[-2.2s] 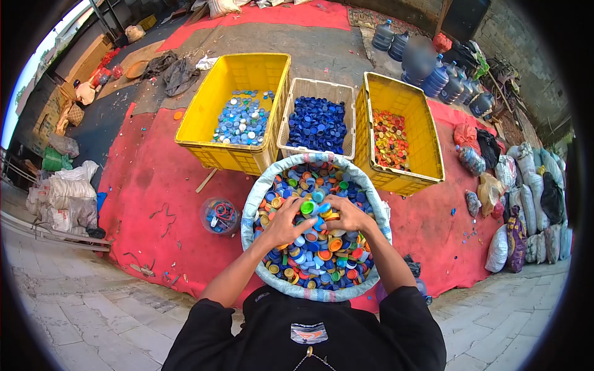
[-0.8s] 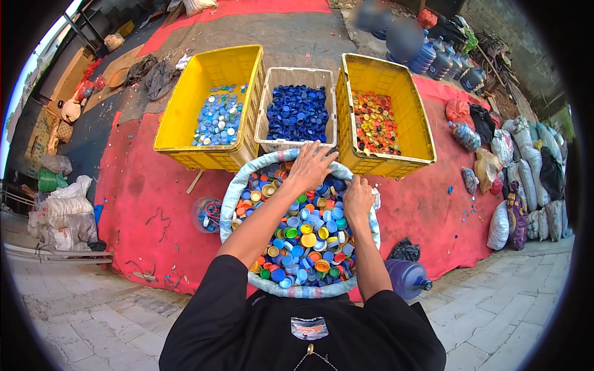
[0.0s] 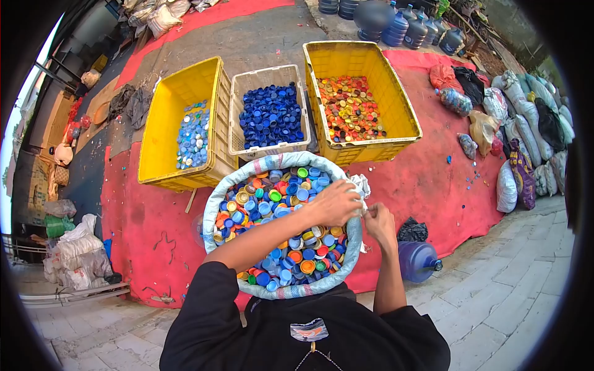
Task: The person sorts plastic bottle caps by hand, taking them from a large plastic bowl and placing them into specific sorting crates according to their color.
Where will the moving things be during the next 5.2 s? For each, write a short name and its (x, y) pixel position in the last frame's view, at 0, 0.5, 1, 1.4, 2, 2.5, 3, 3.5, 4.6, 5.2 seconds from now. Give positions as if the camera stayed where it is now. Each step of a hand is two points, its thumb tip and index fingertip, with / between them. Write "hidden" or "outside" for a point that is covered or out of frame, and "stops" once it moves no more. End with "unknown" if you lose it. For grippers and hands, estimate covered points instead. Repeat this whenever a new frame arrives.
woven sack of mixed bottle caps: (282, 225) (281, 224) (281, 223) (274, 225) (279, 227) (276, 228) (276, 228) (268, 228) (271, 232) (279, 228)
left hand: (355, 215)/(358, 208) (376, 228)/(365, 225) (258, 253)/(237, 249) (236, 281)/(237, 272) (232, 277)/(236, 267) (207, 224)/(206, 231) (207, 223)/(212, 218) (210, 188)/(207, 183) (182, 225)/(185, 230) (215, 250)/(221, 246)
right hand: (364, 213)/(370, 211) (359, 246)/(353, 238) (365, 237)/(359, 238) (340, 260)/(335, 255) (342, 251)/(333, 248) (240, 217)/(228, 211) (207, 197)/(215, 194) (263, 159)/(264, 149) (358, 187)/(367, 182) (356, 225)/(348, 226)

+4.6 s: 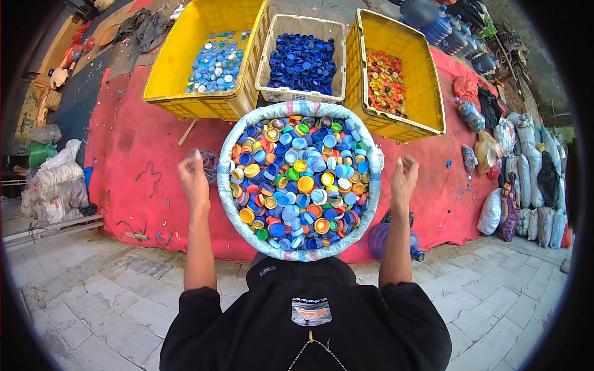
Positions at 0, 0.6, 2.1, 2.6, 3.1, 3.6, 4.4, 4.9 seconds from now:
left hand: (197, 154)/(196, 161) (223, 190)/(231, 186) (274, 235)/(259, 221) (279, 229)/(257, 216) (284, 225)/(272, 208) (283, 213)/(292, 192) (261, 199)/(266, 188) (248, 238)/(251, 228)
right hand: (400, 159)/(405, 157) (379, 195)/(371, 194) (319, 227)/(315, 212) (314, 220)/(301, 203) (340, 206)/(347, 185) (375, 223)/(366, 216) (307, 229)/(312, 217) (302, 225)/(292, 207)

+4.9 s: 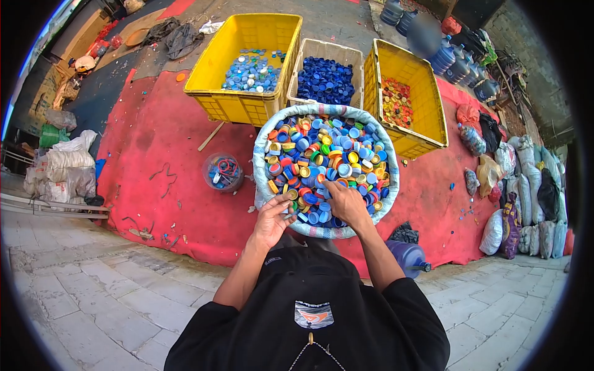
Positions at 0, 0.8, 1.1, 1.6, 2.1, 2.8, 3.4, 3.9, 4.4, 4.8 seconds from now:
light blue bottle caps: hidden (361, 210) (358, 209) (328, 196) (270, 76) hidden hidden hidden hidden hidden
light blue bottle caps: hidden (323, 218) (326, 204) (291, 194) (230, 72) hidden hidden hidden hidden hidden
left hand: (286, 204)/(289, 197) (331, 223)/(324, 217) (327, 203)/(323, 203) (288, 175)/(295, 174) (225, 78)/(234, 75) (299, 195)/(294, 180) (286, 196)/(278, 183) (290, 180)/(282, 160) (296, 178)/(293, 155) (293, 165)/(286, 151)
right hand: (332, 201)/(326, 182) (369, 202)/(362, 197) (368, 200)/(359, 196) (332, 214)/(326, 180) (268, 79)/(270, 69) (343, 210)/(349, 197) (319, 185)/(327, 170) (342, 182)/(348, 170) (347, 201)/(342, 195) (309, 198)/(323, 195)

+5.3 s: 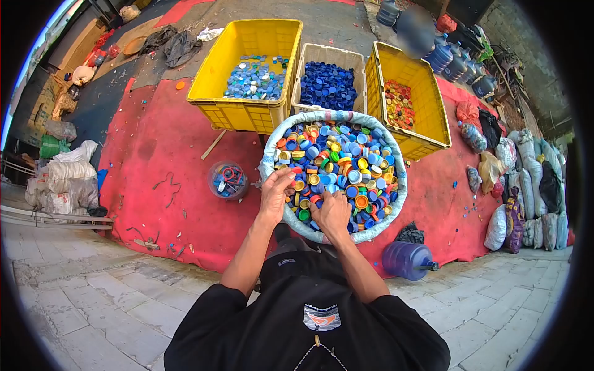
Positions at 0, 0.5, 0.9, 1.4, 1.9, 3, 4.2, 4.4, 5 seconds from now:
red bottle caps: (295, 172) (309, 199) (326, 205) (363, 201) (406, 179) hidden hidden hidden hidden
orange-red bottle caps: hidden (330, 189) (343, 194) (395, 200) (416, 204) hidden hidden hidden hidden
dark blue bottle caps: hidden hidden hidden hidden hidden hidden (391, 229) (384, 221) (361, 195)
yellow bottle cap: hidden hidden hidden hidden hidden hidden hidden (387, 218) (368, 201)
left hand: (293, 175)/(291, 171) (317, 177)/(325, 183) (338, 188)/(343, 191) (366, 190)/(374, 189) (405, 163)/(410, 171) (327, 217)/(322, 208) (347, 206)/(347, 188) (350, 204)/(350, 189) (327, 188)/(337, 197)
right hand: (311, 205)/(324, 200) (327, 198)/(337, 182) (342, 202)/(348, 190) (396, 204)/(395, 197) (423, 200)/(417, 192) (371, 198)/(387, 191) (401, 225)/(395, 211) (386, 221)/(387, 209) (359, 206)/(363, 192)

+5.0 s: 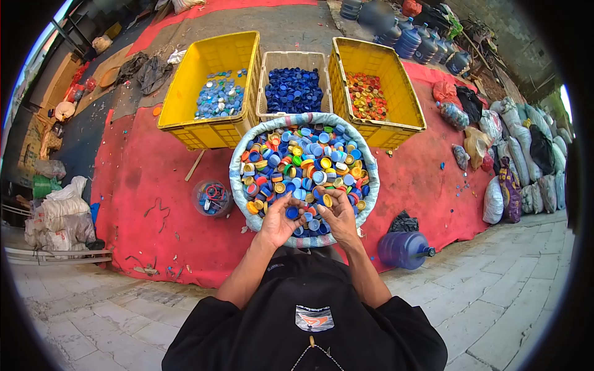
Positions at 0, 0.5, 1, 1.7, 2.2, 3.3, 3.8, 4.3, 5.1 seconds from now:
dark blue bottle caps: (319, 195) hidden hidden (340, 215) (347, 222) (335, 202) (335, 213) (333, 212) (320, 174)
dark blue bottle caps: (292, 213) (292, 222) (290, 217) hidden hidden hidden (290, 187) (284, 184) (281, 160)
yellow bottle cap: (328, 200) (306, 207) hidden hidden hidden hidden hidden hidden hidden
left hand: (286, 193)/(297, 200) (294, 202)/(302, 200) (293, 196)/(298, 198) (293, 195)/(288, 181) (296, 187)/(291, 177) (275, 189)/(271, 187) (295, 193)/(289, 176) (294, 184)/(284, 172) (277, 146)/(283, 146)
right hand: (318, 206)/(322, 192) (298, 217)/(304, 197) (308, 211)/(312, 169) (351, 207)/(344, 202) (334, 218)/(341, 210) (345, 196)/(337, 185) (347, 209)/(335, 196) (340, 211)/(333, 196) (324, 166)/(318, 161)

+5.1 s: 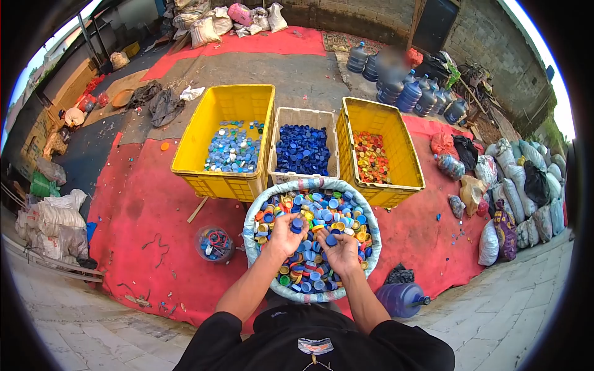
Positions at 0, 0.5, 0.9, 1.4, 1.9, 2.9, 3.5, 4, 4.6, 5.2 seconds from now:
left hand: (294, 213)/(300, 213) (270, 181)/(277, 181) (274, 260)/(273, 258) (282, 266)/(280, 265) (286, 263)/(284, 261) (294, 264)/(291, 259) (306, 264)/(307, 244) (310, 259)/(308, 244) (302, 259)/(307, 256) (295, 249)/(288, 248)
right hand: (336, 234)/(329, 228) (351, 194)/(356, 182) (325, 269)/(329, 257) (315, 261)/(308, 244) (315, 260)/(307, 243) (311, 263)/(311, 238) (350, 275)/(346, 262) (343, 275)/(341, 264) (307, 270)/(316, 253) (337, 267)/(349, 256)

